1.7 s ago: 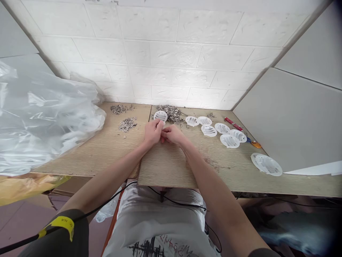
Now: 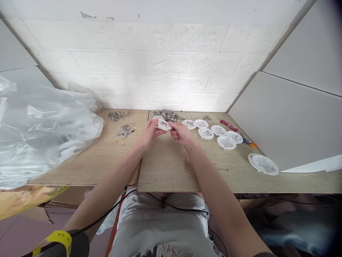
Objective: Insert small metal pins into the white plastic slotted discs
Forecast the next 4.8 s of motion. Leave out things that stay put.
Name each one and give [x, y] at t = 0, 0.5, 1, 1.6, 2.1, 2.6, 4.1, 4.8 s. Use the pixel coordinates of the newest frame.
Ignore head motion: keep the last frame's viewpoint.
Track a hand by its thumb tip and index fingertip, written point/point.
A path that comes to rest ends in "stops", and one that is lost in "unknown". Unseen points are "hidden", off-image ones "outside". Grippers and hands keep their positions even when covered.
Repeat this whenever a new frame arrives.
white slotted plastic disc: [164, 126] [157, 127] [157, 129] stops
right hand: [168, 122]/[171, 126] [163, 128]/[164, 132] [159, 132]/[157, 139] [158, 135]/[158, 140] [159, 135]/[160, 142] [160, 135]/[159, 142] [160, 136]/[161, 142] [161, 136]/[158, 142]

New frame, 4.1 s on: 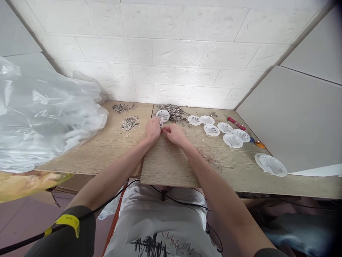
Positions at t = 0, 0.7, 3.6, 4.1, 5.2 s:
white slotted plastic disc: [161, 124] [161, 126] [161, 121] [166, 122] [168, 135]
left hand: [157, 120]/[161, 125] [159, 120]/[162, 123] [156, 113]/[160, 118] [160, 115]/[164, 118] [169, 129]/[167, 131]
right hand: [164, 131]/[165, 136] [165, 131]/[161, 136] [165, 120]/[166, 127] [170, 119]/[174, 123] [172, 129]/[175, 133]

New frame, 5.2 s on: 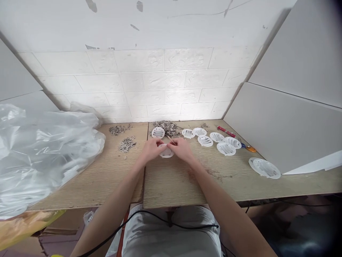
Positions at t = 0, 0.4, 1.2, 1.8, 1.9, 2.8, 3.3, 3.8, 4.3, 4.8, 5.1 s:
white slotted plastic disc: [166, 151] [168, 157] [168, 158] [169, 152] [169, 152] [170, 153] [169, 153] [167, 153] [168, 158] [173, 160] [173, 158]
white slotted plastic disc: [200, 132] [200, 132] [200, 132] [200, 132] [200, 132] [200, 132] [197, 132] [187, 150] [187, 157] stops
thin stick tool: [170, 140] [173, 145] [173, 146] hidden hidden hidden hidden hidden hidden [184, 133] hidden
left hand: [166, 146]/[164, 148] [168, 154]/[166, 155] unknown
right hand: [169, 145]/[172, 149] [170, 153]/[174, 155] [170, 148]/[176, 155] [209, 126]/[208, 128] [210, 127]/[209, 129] [207, 130]/[206, 133] [201, 130]/[201, 131] [188, 145]/[188, 146] [204, 147]/[206, 140] [183, 135]/[182, 140] unknown

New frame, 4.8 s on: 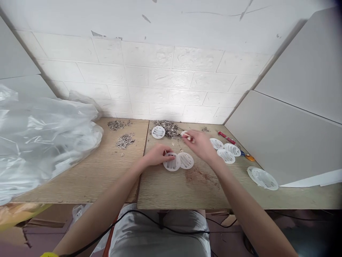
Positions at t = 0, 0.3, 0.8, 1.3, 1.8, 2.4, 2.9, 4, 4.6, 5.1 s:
white slotted plastic disc: [172, 162] [171, 160] [171, 157] [169, 154] [166, 151] [169, 149] [167, 151] [166, 152] [165, 143] [167, 144]

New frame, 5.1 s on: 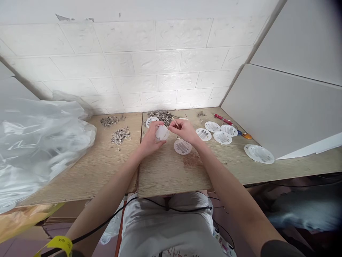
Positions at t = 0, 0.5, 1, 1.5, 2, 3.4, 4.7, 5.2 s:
left hand: [166, 141]/[165, 124] [166, 141]/[165, 125] [155, 124]/[163, 127] [162, 126]/[168, 129] [166, 129]/[170, 131] [166, 129]/[170, 129] [163, 127]/[168, 131] [156, 122]/[163, 126]

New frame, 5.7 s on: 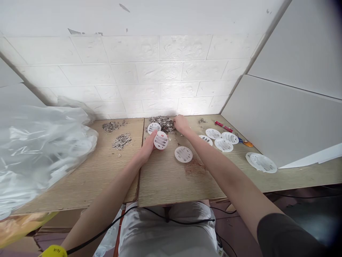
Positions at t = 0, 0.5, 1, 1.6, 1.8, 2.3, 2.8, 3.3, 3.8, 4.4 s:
thin stick tool: [179, 129] [180, 130] [175, 135] [174, 134] [175, 133] [176, 132] [174, 135] [176, 133] [170, 136] [172, 137]
left hand: [158, 128]/[167, 135] [158, 130]/[165, 134] [155, 128]/[162, 131] [158, 130]/[166, 134] [161, 131]/[168, 136] [167, 136]/[171, 136] [169, 138]/[170, 135] [159, 129]/[166, 134] [156, 127]/[164, 131] [154, 126]/[164, 133]
right hand: [175, 122]/[173, 123] [176, 125]/[174, 128] [169, 136]/[168, 137] [166, 136]/[174, 141] [166, 136]/[176, 141] [168, 136]/[175, 140] [170, 136]/[178, 141] [168, 135]/[177, 140] [169, 137]/[174, 143] [169, 137]/[173, 143]

